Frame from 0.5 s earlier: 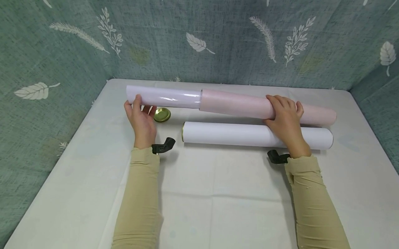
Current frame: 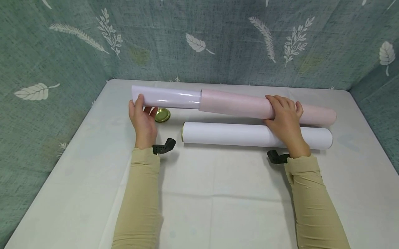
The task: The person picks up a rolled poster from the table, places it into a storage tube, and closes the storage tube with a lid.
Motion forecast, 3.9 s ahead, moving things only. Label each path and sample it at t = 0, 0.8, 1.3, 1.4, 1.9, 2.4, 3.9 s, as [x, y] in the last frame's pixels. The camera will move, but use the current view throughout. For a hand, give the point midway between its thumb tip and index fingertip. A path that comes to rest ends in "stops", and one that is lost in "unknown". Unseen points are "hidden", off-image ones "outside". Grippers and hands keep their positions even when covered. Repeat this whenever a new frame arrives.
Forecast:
glossy white rolled poster: [166, 98] [168, 97] [170, 98] [170, 98] [172, 98] [173, 98] [176, 98]
left hand: [135, 95] [138, 94] [142, 95] [142, 95] [146, 96] [149, 96] [156, 97]

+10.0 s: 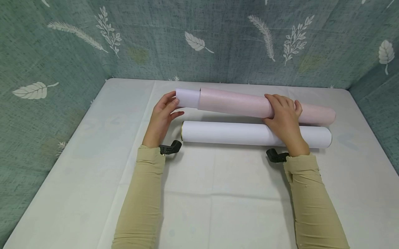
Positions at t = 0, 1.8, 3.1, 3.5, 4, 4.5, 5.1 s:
glossy white rolled poster: [188, 98] [190, 99] [193, 101] [193, 101] [195, 100] [196, 99] [198, 98]
left hand: [171, 97] [175, 98] [180, 100] [182, 100] [186, 101] [188, 102] [190, 102]

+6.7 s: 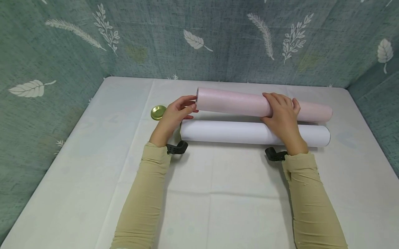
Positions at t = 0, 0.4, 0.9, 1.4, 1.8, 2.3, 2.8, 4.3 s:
round gold metal lid: [159, 113] [159, 113] [159, 113] [159, 113] [159, 113] [158, 115] [163, 114] [168, 116]
left hand: [189, 102] [189, 103] [180, 100] [159, 96] [157, 100] [161, 111] [160, 115] [168, 110]

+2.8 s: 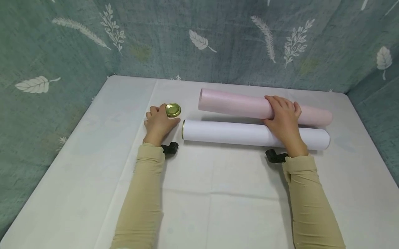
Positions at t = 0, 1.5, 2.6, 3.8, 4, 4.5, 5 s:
round gold metal lid: [173, 110] [178, 111] [180, 115] [180, 115] [177, 116] [176, 116] [174, 117]
left hand: [165, 113] [173, 108] [176, 112] [171, 116] [169, 115] [170, 109] [167, 108]

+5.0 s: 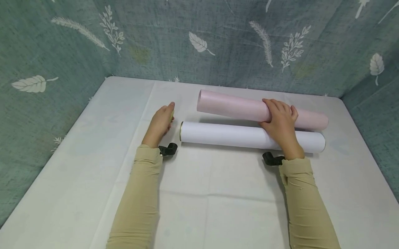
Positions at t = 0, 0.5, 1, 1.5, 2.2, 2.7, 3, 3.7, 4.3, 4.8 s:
round gold metal lid: [171, 118] [172, 117] [175, 113] [173, 114] [172, 112] [167, 111] [168, 111] [176, 109] [182, 109] [183, 110]
left hand: [165, 110] [166, 112] [171, 115] [171, 115] [167, 112] [161, 104] [161, 103] [169, 104] [175, 106] [177, 110]

